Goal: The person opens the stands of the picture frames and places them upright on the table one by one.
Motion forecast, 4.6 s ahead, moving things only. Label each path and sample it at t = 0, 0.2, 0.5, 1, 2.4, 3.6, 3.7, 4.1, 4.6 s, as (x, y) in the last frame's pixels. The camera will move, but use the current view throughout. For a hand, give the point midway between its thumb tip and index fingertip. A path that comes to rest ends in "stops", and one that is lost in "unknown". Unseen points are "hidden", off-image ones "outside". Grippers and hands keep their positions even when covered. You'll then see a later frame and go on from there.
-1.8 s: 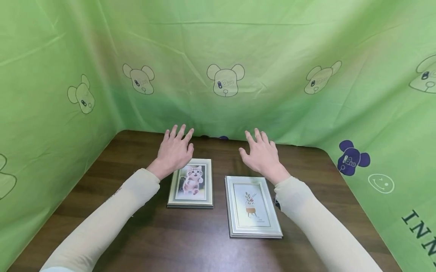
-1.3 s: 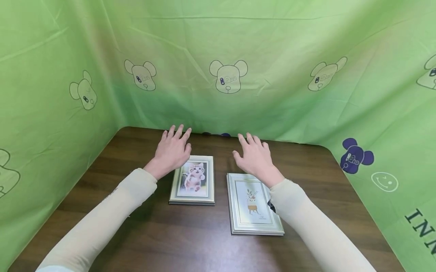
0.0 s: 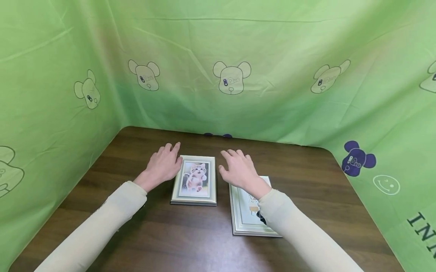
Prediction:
left hand: (192, 149) (191, 153) (189, 158) (186, 166) (189, 176) (189, 174) (189, 175) (188, 184) (187, 185)
right hand: (232, 158) (230, 161) (228, 165) (225, 171) (223, 178) stops

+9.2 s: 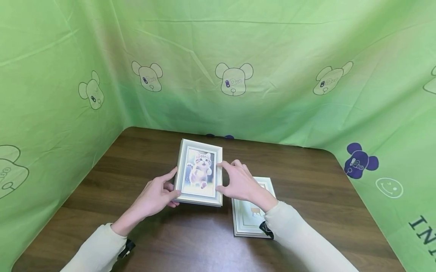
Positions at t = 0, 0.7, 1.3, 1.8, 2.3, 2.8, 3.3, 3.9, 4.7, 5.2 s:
white picture frame with kitten photo: (200, 172) (200, 172) (200, 171) (200, 170) (201, 169) (200, 166) (199, 163) (200, 162) (202, 165) (203, 164)
right hand: (228, 176) (229, 176) (229, 176) (229, 175) (229, 173) (231, 165) (226, 163) (221, 163) (216, 163) (211, 161)

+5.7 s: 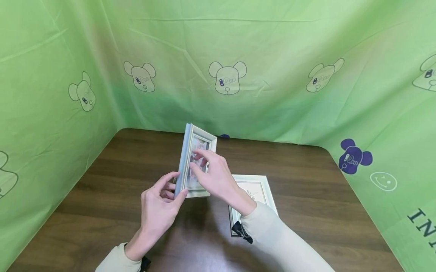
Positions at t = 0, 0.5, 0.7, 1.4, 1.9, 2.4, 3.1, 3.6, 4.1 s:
left hand: (195, 182) (197, 184) (198, 184) (204, 184) (208, 186) (208, 186) (209, 192) stops
right hand: (203, 158) (202, 157) (201, 157) (203, 155) (206, 154) (208, 152) (214, 136) stops

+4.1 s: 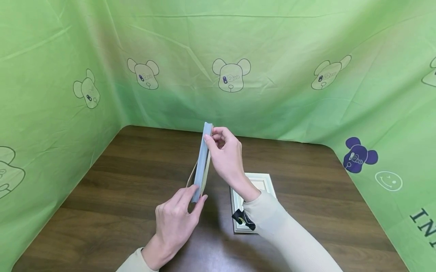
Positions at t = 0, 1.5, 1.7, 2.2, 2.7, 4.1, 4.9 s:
white picture frame with kitten photo: (204, 162) (203, 166) (203, 166) (203, 167) (203, 168) (205, 170) (207, 174)
left hand: (213, 191) (202, 175) (203, 175) (205, 177) (204, 177) (200, 177) (197, 177)
right hand: (218, 135) (219, 137) (219, 137) (219, 138) (219, 139) (221, 143) (223, 144)

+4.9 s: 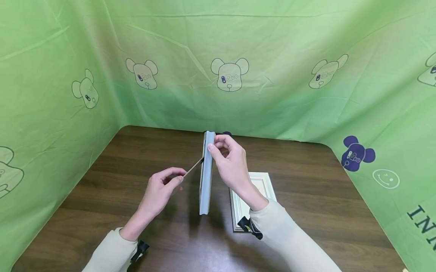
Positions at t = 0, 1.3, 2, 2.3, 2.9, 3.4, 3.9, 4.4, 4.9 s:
white picture frame with kitten photo: (206, 172) (205, 172) (205, 170) (203, 170) (203, 169) (202, 170) (200, 168) (200, 166) (199, 164)
left hand: (196, 175) (191, 172) (207, 188) (213, 190) (215, 187) (214, 187) (211, 186) (210, 184) (208, 183)
right hand: (221, 143) (219, 143) (219, 142) (218, 142) (217, 141) (216, 142) (214, 142) stops

